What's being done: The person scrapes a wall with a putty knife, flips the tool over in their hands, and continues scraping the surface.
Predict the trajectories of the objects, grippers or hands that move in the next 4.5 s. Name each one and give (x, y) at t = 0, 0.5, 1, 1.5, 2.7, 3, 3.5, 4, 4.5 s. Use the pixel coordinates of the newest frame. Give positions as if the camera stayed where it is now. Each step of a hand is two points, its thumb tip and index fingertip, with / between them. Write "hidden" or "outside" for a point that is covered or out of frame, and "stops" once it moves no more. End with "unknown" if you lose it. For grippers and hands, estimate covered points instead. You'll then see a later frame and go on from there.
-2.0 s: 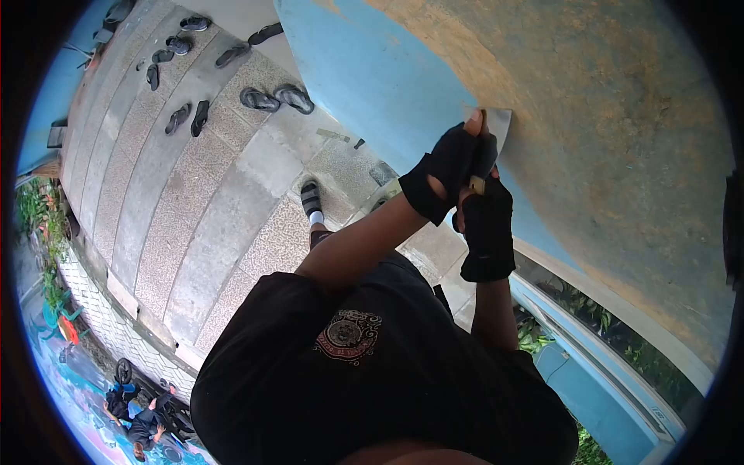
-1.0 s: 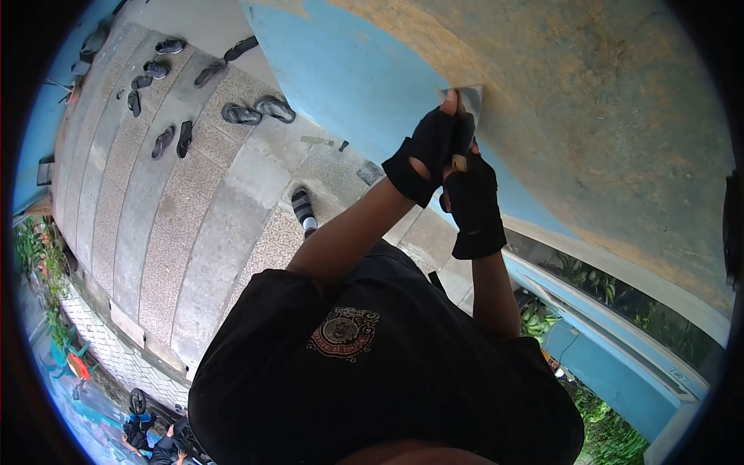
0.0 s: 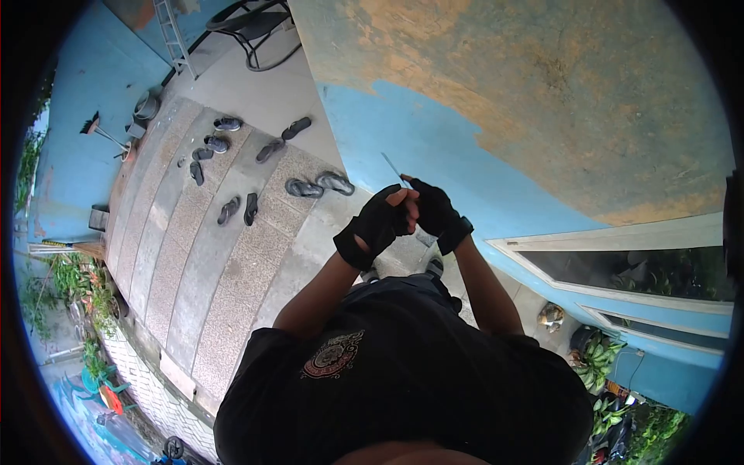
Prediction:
metal putty knife with wooden handle: (400, 176) (430, 205) (428, 265) (444, 343) (356, 307) (391, 331) (452, 368) (462, 349) (505, 270)
left hand: (400, 189)/(416, 196) (403, 201)/(418, 203) (360, 261)/(377, 255) (366, 333)/(382, 325) (265, 296)/(290, 292) (301, 319)/(325, 313) (379, 368)/(397, 361) (395, 355)/(412, 345) (454, 262)/(465, 260)
right hand: (413, 198)/(404, 176) (423, 231)/(431, 201) (417, 288)/(430, 256) (426, 355)/(434, 342) (333, 319)/(354, 301) (366, 341)/(385, 326) (428, 375)/(445, 362) (441, 358)/(451, 346) (484, 283)/(494, 267)

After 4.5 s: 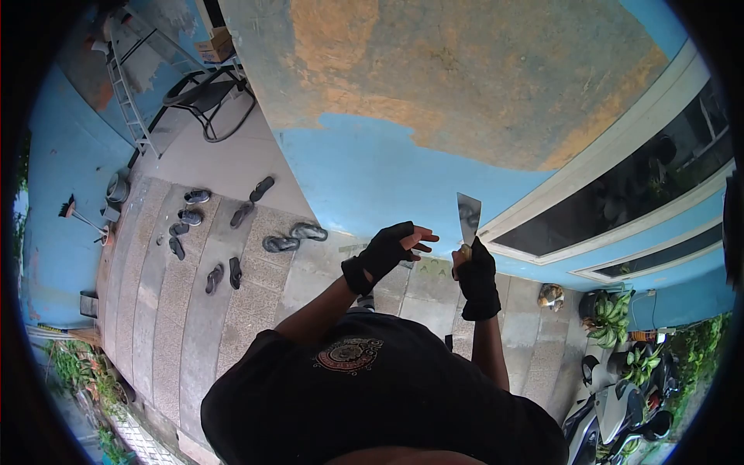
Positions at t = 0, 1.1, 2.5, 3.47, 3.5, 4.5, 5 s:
metal putty knife with wooden handle: (468, 234) (445, 158) (426, 153) (433, 160) (437, 161) (429, 160) (427, 159)
left hand: (418, 234)/(429, 234) (444, 162)/(425, 152) (439, 164)/(420, 139) (420, 147)/(438, 162) (420, 147)/(439, 161) (416, 145)/(432, 160) (414, 146)/(431, 158)
right hand: (454, 251)/(459, 235) (451, 181)/(442, 172) (432, 172)/(427, 170) (438, 183)/(434, 179) stops

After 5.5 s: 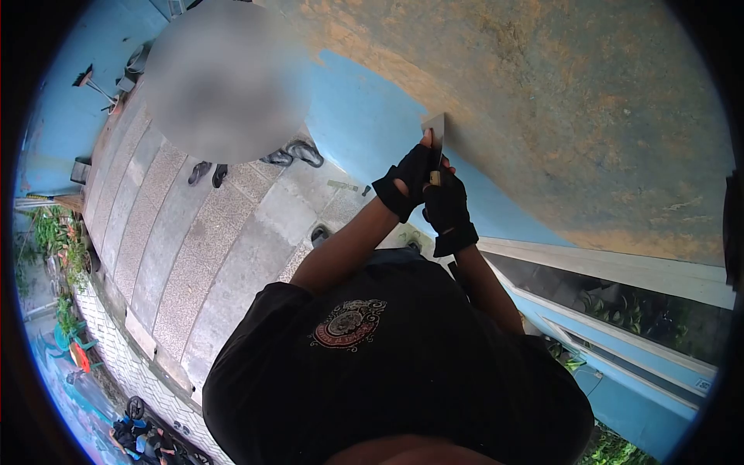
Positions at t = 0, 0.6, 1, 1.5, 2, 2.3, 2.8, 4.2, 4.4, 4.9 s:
metal putty knife with wooden handle: (436, 153) (430, 156) (438, 154) (464, 185) (383, 171) (394, 218) (366, 282) (229, 229) (251, 240) (287, 215)
left hand: (426, 131)/(441, 150) (424, 130)/(433, 155) (424, 130)/(438, 149) (437, 166)/(450, 184) (352, 196)/(352, 209) (329, 218)/(335, 228) (332, 292)/(337, 290) (217, 257)/(231, 242) (232, 267)/(250, 252) (270, 244)/(285, 231)
right hand: (427, 185)/(429, 172) (420, 187)/(420, 181) (422, 184)/(424, 174) (448, 215)/(450, 194) (369, 192)/(382, 173) (377, 237)/(382, 232) (349, 296)/(353, 288) (230, 248)/(228, 233) (244, 261)/(248, 243) (266, 243)/(298, 215)

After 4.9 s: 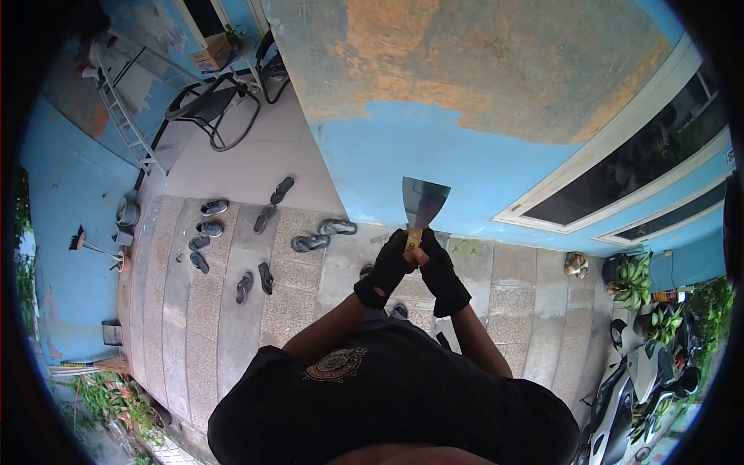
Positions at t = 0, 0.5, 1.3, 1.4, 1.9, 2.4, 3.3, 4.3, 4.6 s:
metal putty knife with wooden handle: (418, 221) (429, 177) (491, 154) (491, 146) (491, 131) (488, 127) (480, 123) (491, 132) (489, 128)
left hand: (418, 249)/(419, 238) (435, 203)/(433, 187) (488, 156)/(471, 133) (497, 153)/(475, 129) (500, 138)/(477, 118) (494, 132)/(483, 121) (492, 130)/(483, 126) (472, 128)/(492, 131) (470, 118)/(493, 127)
right hand: (415, 249)/(424, 220) (427, 198)/(430, 188) (496, 171)/(492, 162) (495, 170)/(490, 156) (497, 139)/(499, 154) (492, 128)/(484, 138) (486, 135)/(476, 131) (498, 153)/(488, 145) (496, 149)/(492, 146)

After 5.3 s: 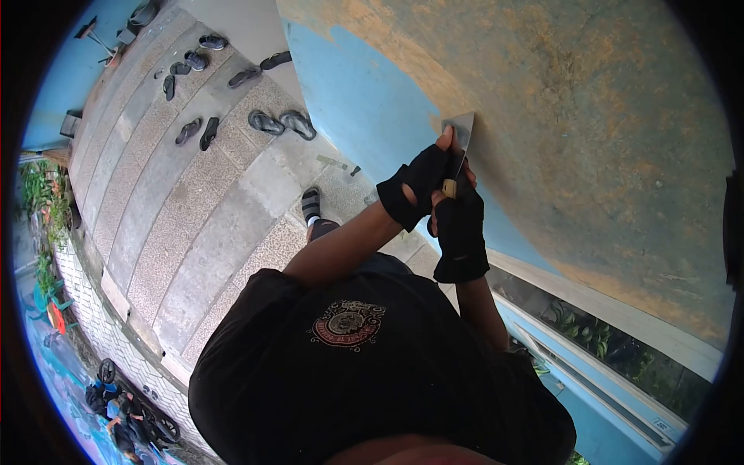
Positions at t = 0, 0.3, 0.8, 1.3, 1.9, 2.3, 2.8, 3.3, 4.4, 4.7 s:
metal putty knife with wooden handle: (455, 160) (454, 161) (452, 161) (447, 153) (460, 165) (443, 148) (449, 154) (448, 147) (453, 147) (430, 173)
left hand: (442, 128)/(462, 164) (439, 125)/(458, 160) (441, 127)/(457, 159) (436, 121)/(454, 159) (445, 131)/(464, 167) (434, 120)/(453, 154) (438, 122)/(458, 160) (436, 118)/(455, 149) (434, 113)/(459, 150) (406, 139)/(420, 167)
right hand: (433, 196)/(443, 168) (431, 191)/(441, 161) (430, 189)/(445, 160) (426, 190)/(436, 165) (434, 197)/(447, 169) (428, 185)/(433, 171) (430, 188)/(438, 167) (430, 180)/(440, 157) (434, 175)/(436, 166) (417, 201)/(424, 177)

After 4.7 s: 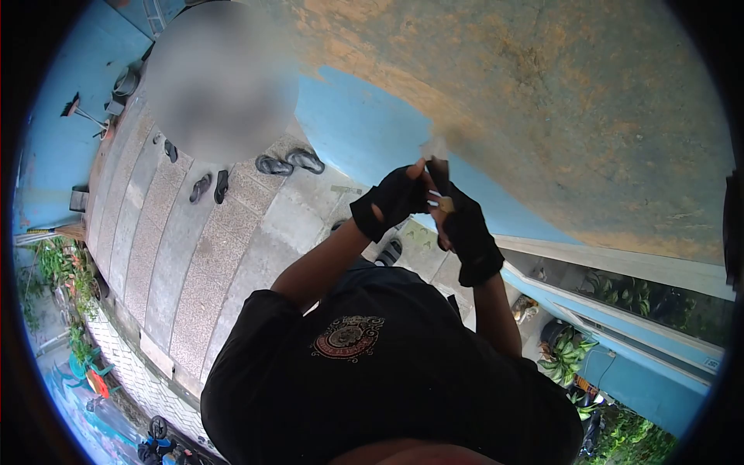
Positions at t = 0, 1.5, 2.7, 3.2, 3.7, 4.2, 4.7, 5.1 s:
metal putty knife with wooden handle: (441, 181) (399, 273) (304, 331) (223, 298) (254, 272) (415, 174) (325, 136) (325, 99)
left hand: (412, 156)/(431, 178) (349, 277)/(346, 278) (251, 354)/(252, 332) (207, 302)/(233, 284) (243, 309)/(250, 280) (267, 226)/(290, 209) (250, 144)/(263, 141) (237, 118)/(245, 119)
right hand: (435, 209)/(436, 186) (387, 298)/(403, 272) (293, 337)/(297, 334) (218, 317)/(229, 303) (251, 285)/(260, 267) (379, 186)/(417, 171) (306, 159)/(339, 136) (291, 112)/(329, 104)

